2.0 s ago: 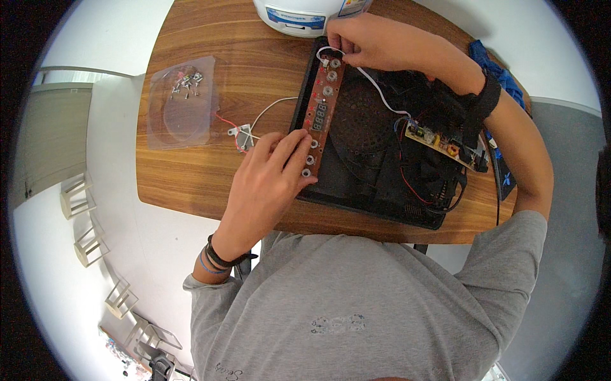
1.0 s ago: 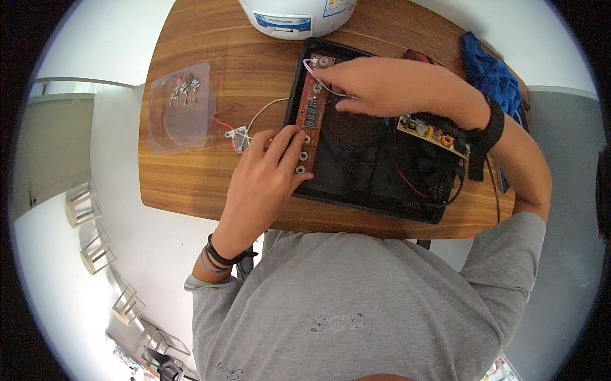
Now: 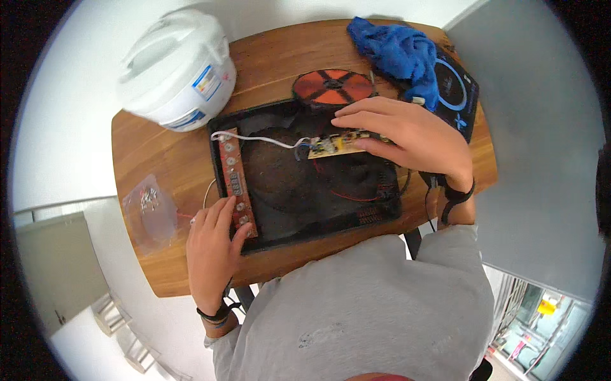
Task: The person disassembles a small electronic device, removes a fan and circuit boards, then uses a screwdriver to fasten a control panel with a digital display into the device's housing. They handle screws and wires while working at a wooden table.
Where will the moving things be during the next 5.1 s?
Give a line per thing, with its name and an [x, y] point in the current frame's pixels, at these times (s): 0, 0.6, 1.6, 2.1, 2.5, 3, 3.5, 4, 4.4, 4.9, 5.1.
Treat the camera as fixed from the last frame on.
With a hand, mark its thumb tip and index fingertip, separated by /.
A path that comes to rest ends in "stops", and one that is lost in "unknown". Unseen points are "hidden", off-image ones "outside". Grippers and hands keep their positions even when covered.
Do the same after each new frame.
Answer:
stars-and-stripes screwdriver: hidden hidden hidden hidden hidden hidden hidden [377, 101] [376, 97] [418, 61] [354, 111]
small silver screw: hidden hidden hidden hidden hidden [165, 200] [178, 203] [225, 174] [237, 174] [226, 162] [234, 156]
left hand: [246, 226]/[232, 201] [245, 217]/[233, 197] [183, 208]/[181, 200] [172, 206]/[170, 192] [169, 205]/[169, 196] [166, 203]/[159, 198] [175, 208]/[169, 205] [219, 181]/[216, 173] [227, 179]/[228, 169] [217, 171]/[219, 158] [232, 167]/[230, 147]
right hand: [357, 147]/[338, 123] [384, 142]/[364, 120] [352, 166]/[324, 152] [343, 157]/[320, 143] [340, 155]/[318, 142] [342, 154]/[319, 142] [344, 152]/[323, 140] [399, 79]/[392, 73] [376, 102]/[373, 101] [412, 71]/[413, 59] [378, 116]/[360, 88]

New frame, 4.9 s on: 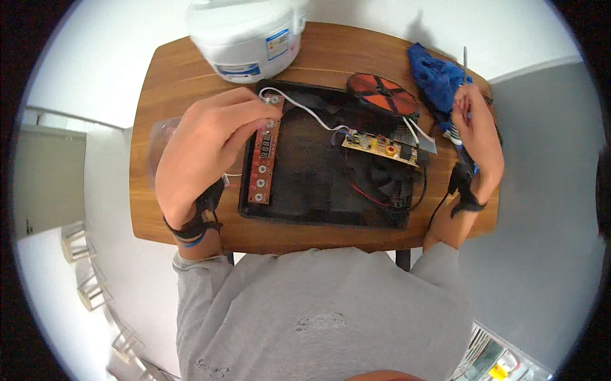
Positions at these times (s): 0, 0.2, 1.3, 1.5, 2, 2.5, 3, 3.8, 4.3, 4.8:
black plastic device housing: [329, 157] [329, 157] [329, 157] [329, 157] [329, 157] [329, 157] [329, 157] [329, 157] [328, 158] [349, 156]
stars-and-stripes screwdriver: [465, 100] [406, 119] [378, 132] [377, 134] [375, 132] [373, 135] [373, 136] [395, 131] [411, 137] [417, 159]
small silver screw: [278, 118] [287, 116] [306, 122] [306, 124] [306, 123] [307, 126] [304, 128] [325, 118] [341, 117] [358, 136]
left hand: [265, 123]/[272, 111] [280, 126]/[287, 106] [296, 129]/[297, 113] [297, 130]/[299, 116] [300, 130]/[300, 116] [299, 132]/[299, 120] [297, 137]/[297, 120] [299, 205]/[306, 182] [327, 231]/[342, 212] [346, 214]/[368, 190]
right hand: [455, 107]/[460, 97] [419, 132]/[416, 102] [401, 148]/[384, 122] [402, 151]/[384, 124] [397, 147]/[383, 120] [392, 151]/[381, 122] [392, 150]/[382, 126] [403, 144]/[400, 121] [416, 145]/[417, 126] [423, 169]/[421, 148]

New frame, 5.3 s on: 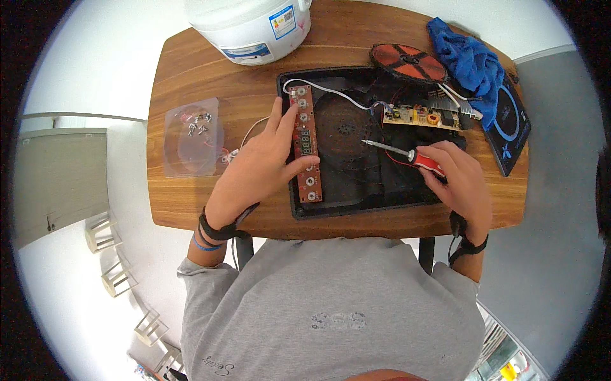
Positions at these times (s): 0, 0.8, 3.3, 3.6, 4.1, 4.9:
stars-and-stripes screwdriver: [418, 158] [409, 148] [329, 166] [324, 165] [312, 168] [300, 175]
small silver screw: [365, 141] [359, 134] [286, 175] [284, 174] stops
left hand: [309, 157]/[291, 105] [302, 138]/[294, 89] [288, 162]/[314, 135] [290, 162]/[313, 135] [290, 163]/[314, 133] [291, 167]/[314, 134]
right hand: [424, 170]/[422, 149] [416, 161]/[414, 141] [356, 175]/[328, 160] [341, 175]/[323, 163] [333, 175]/[326, 166] [328, 178]/[322, 168]

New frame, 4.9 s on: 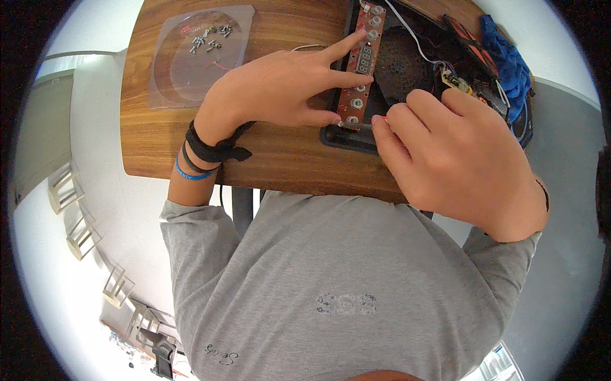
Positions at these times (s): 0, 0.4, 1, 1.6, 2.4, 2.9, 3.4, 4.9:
stars-and-stripes screwdriver: [368, 127] [359, 129] [374, 134] [388, 123] [403, 118] [408, 106] [405, 101] [413, 99]
small silver screw: [341, 124] [339, 124] [330, 127] [336, 121] [343, 108] [344, 103] stops
left hand: [329, 111]/[371, 80] [328, 110]/[369, 80] [314, 121]/[374, 81] [326, 96]/[379, 78] [328, 125]/[380, 83] [341, 114]/[361, 91] [343, 101]/[353, 91] [342, 96]/[345, 90]
right hand: [406, 139]/[402, 125] [402, 154]/[396, 139] [411, 157]/[398, 137] [438, 153]/[408, 118] [440, 146]/[419, 103] [443, 139]/[431, 87] [428, 142]/[418, 92] [446, 138]/[430, 86]

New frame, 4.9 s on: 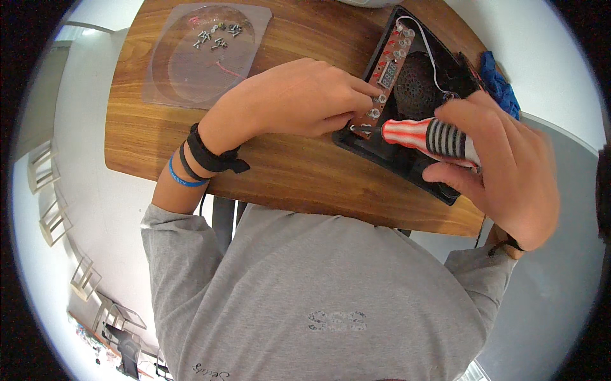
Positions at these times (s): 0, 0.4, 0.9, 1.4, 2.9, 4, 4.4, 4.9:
stars-and-stripes screwdriver: [418, 135] [416, 137] [414, 134] [417, 140] [415, 144] [420, 143] [426, 144] [430, 154]
right hand: [441, 174]/[440, 129] [432, 178]/[430, 128] [436, 193]/[433, 132] [424, 173]/[430, 133] [431, 188]/[439, 142] [445, 175]/[449, 146] [451, 172]/[453, 149] [456, 191]/[453, 161]

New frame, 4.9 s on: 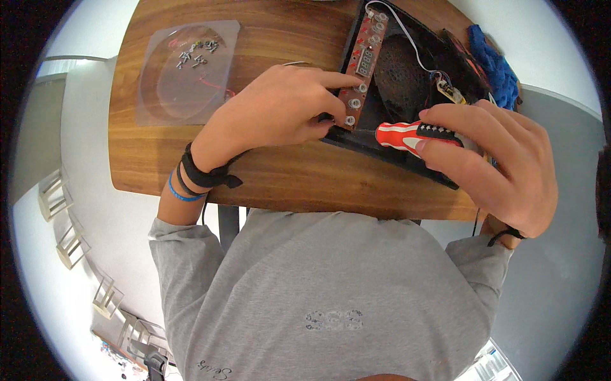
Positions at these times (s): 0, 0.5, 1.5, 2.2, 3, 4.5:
stars-and-stripes screwdriver: [409, 136] [403, 133] [390, 129] [393, 127] [403, 106] [388, 130]
left hand: [323, 124]/[332, 118] [325, 123]/[328, 115] [316, 144]/[328, 113] [316, 139]/[332, 110] [317, 139]/[333, 110] [325, 137]/[336, 111]
right hand: [445, 173]/[432, 140] [444, 175]/[425, 137] [438, 172]/[411, 131] [439, 167]/[418, 131] [450, 130]/[435, 104] [418, 163]/[391, 122]

